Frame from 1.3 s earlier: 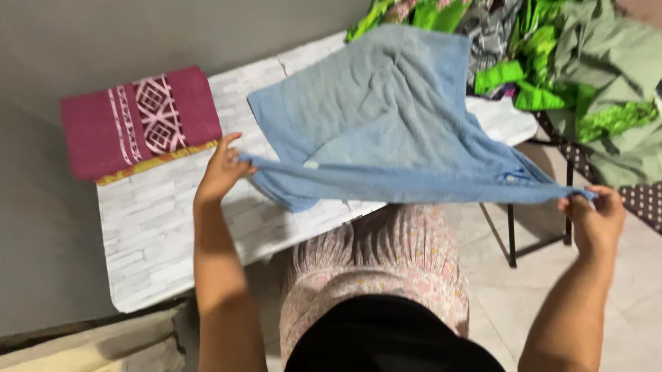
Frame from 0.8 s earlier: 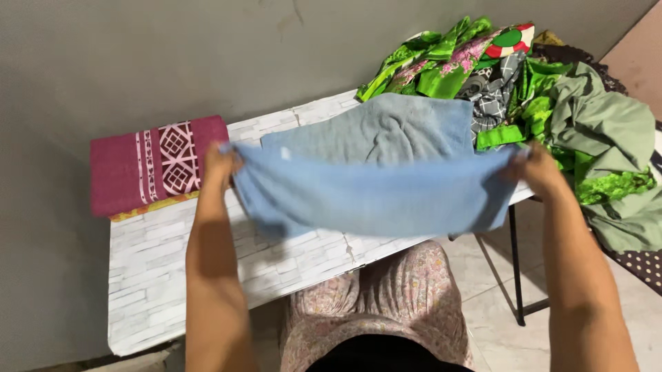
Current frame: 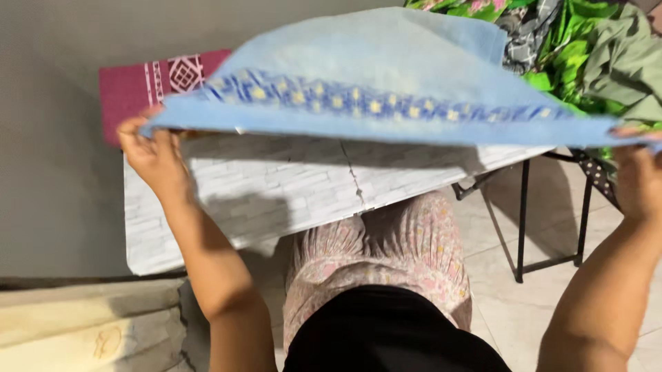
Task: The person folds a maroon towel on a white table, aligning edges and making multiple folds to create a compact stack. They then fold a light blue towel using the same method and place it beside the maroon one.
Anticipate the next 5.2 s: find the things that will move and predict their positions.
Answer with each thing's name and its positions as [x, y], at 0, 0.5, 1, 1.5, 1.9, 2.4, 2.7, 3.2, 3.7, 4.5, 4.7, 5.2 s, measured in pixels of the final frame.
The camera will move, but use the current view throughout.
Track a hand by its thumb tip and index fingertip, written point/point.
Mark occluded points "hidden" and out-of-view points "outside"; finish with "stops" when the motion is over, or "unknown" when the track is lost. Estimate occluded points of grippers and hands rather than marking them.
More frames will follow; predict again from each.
light blue towel: [372, 83] [366, 189] [374, 186] [367, 182] [364, 192] [370, 72] [369, 80] [366, 136] [369, 140] [372, 140] [368, 143] [375, 150]
left hand: [165, 124]/[145, 121] [178, 199]/[168, 192] [233, 119]/[227, 116] [244, 126]/[237, 120] [256, 139]/[250, 125] [179, 51]/[170, 39] [205, 149]/[203, 137] [250, 205]/[246, 195] [256, 199]/[235, 196] [267, 203]/[263, 202] [273, 207]/[267, 203] [259, 184]/[260, 194]
right hand: [630, 146]/[638, 141] [597, 240]/[599, 237] [523, 143]/[528, 133] [482, 125]/[488, 120] [470, 140]/[474, 127] [582, 49]/[596, 31] [549, 107]/[547, 98] [501, 177]/[494, 166] [478, 165]/[498, 162] [359, 183]/[357, 165] [299, 226]/[291, 191] [317, 246]/[301, 230]

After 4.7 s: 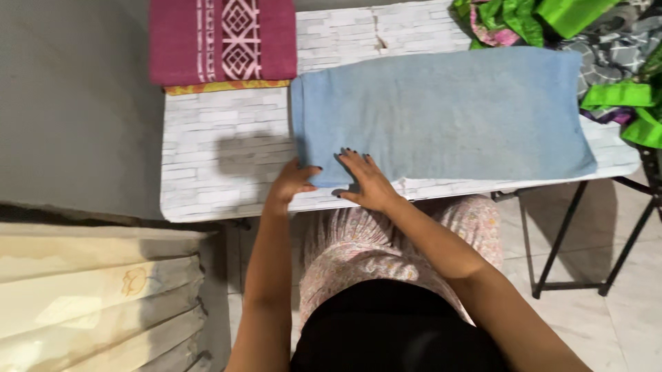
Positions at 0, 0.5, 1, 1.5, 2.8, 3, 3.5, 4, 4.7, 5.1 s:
light blue towel: [437, 118] [441, 128] [437, 133] [437, 131] [434, 134] [415, 132] [425, 132] stops
left hand: [317, 169]/[310, 163] [305, 141]/[304, 152] [304, 114]/[295, 110] [296, 76]/[283, 74] [358, 126]/[335, 121] [344, 141]/[319, 142] [358, 159]/[343, 134] [369, 132]/[359, 125] [350, 159]/[338, 159] [345, 184]/[335, 178]
right hand: [343, 195]/[342, 157] [357, 218]/[345, 199] [356, 226]/[340, 203] [359, 203]/[358, 189] [445, 191]/[448, 191] [448, 189]/[451, 190] [487, 175]/[496, 167] [469, 172]/[483, 155] [469, 184]/[487, 169] [461, 202]/[473, 199]

